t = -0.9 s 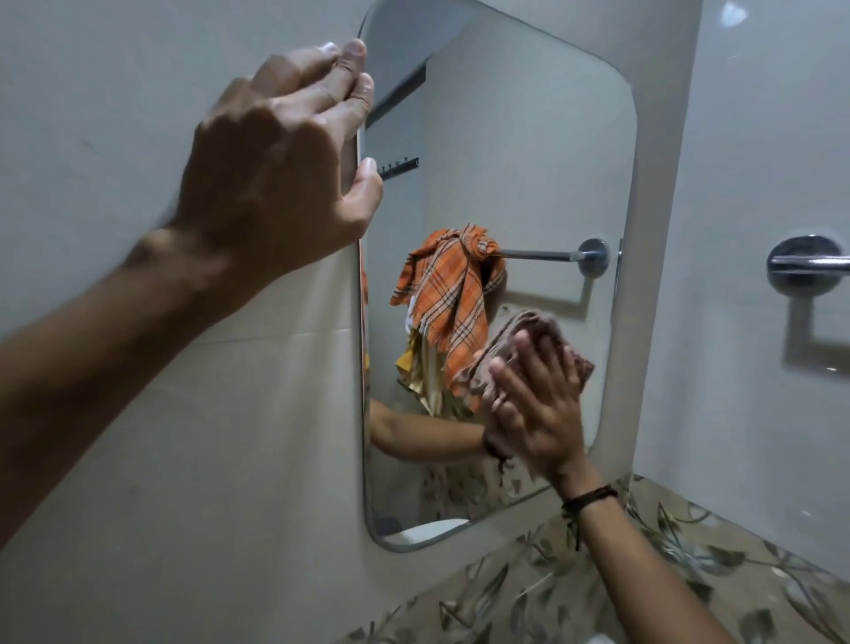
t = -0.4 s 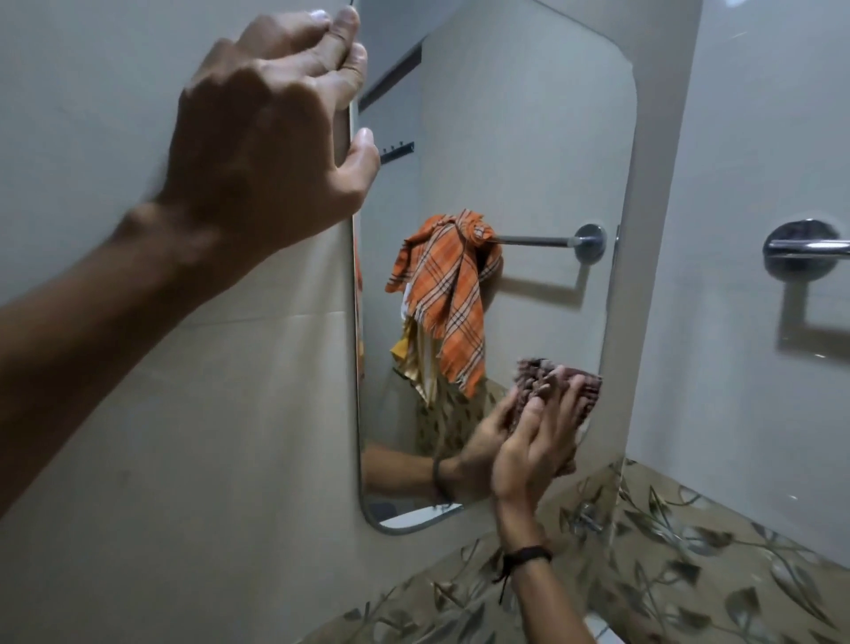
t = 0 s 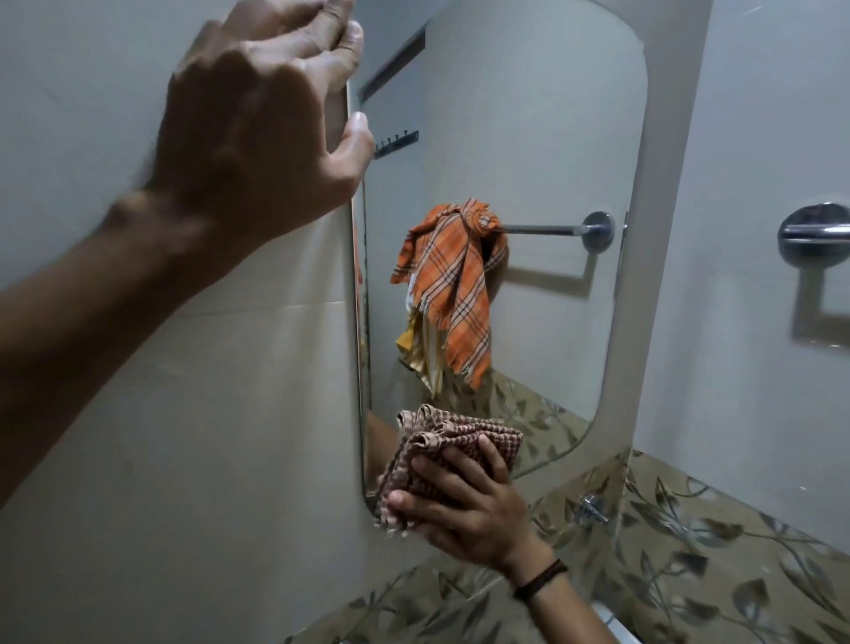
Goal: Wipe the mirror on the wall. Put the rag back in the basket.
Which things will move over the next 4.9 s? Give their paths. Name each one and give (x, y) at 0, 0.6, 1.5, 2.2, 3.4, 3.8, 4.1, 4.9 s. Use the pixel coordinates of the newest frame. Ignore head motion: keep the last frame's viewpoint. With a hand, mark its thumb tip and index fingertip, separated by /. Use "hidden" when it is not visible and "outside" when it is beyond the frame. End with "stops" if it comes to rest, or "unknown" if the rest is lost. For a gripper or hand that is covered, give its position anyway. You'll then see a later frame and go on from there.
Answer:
red and white checkered rag: (446, 462) (581, 411) (585, 400) (534, 456) outside outside outside hidden
left hand: (354, 104)/(337, 12) (356, 94)/(339, 16) (357, 97)/(339, 14) (353, 98)/(335, 22) (574, 464)/(581, 402) outside outside outside
right hand: (416, 510)/(399, 478) (571, 416)/(596, 404) (574, 406)/(598, 381) (523, 450)/(550, 444) outside/(601, 602) outside outside unknown

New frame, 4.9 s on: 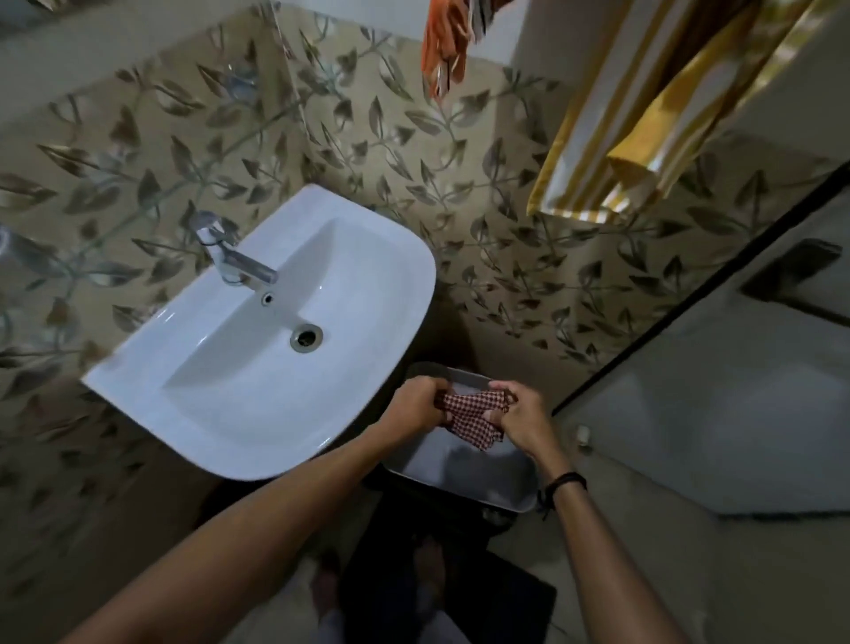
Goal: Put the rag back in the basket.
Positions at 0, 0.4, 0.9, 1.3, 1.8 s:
red and white checkered rag: (474, 414) (444, 425) (428, 436) (429, 424) (427, 426)
left hand: (449, 418)/(449, 399) (423, 434)/(422, 423) (414, 437)/(415, 438) (420, 439)/(421, 443) (431, 445)/(422, 442)
right hand: (488, 418)/(488, 389) (456, 418)/(459, 401) (438, 413)/(433, 410) (436, 415)/(430, 398) (444, 408)/(434, 403)

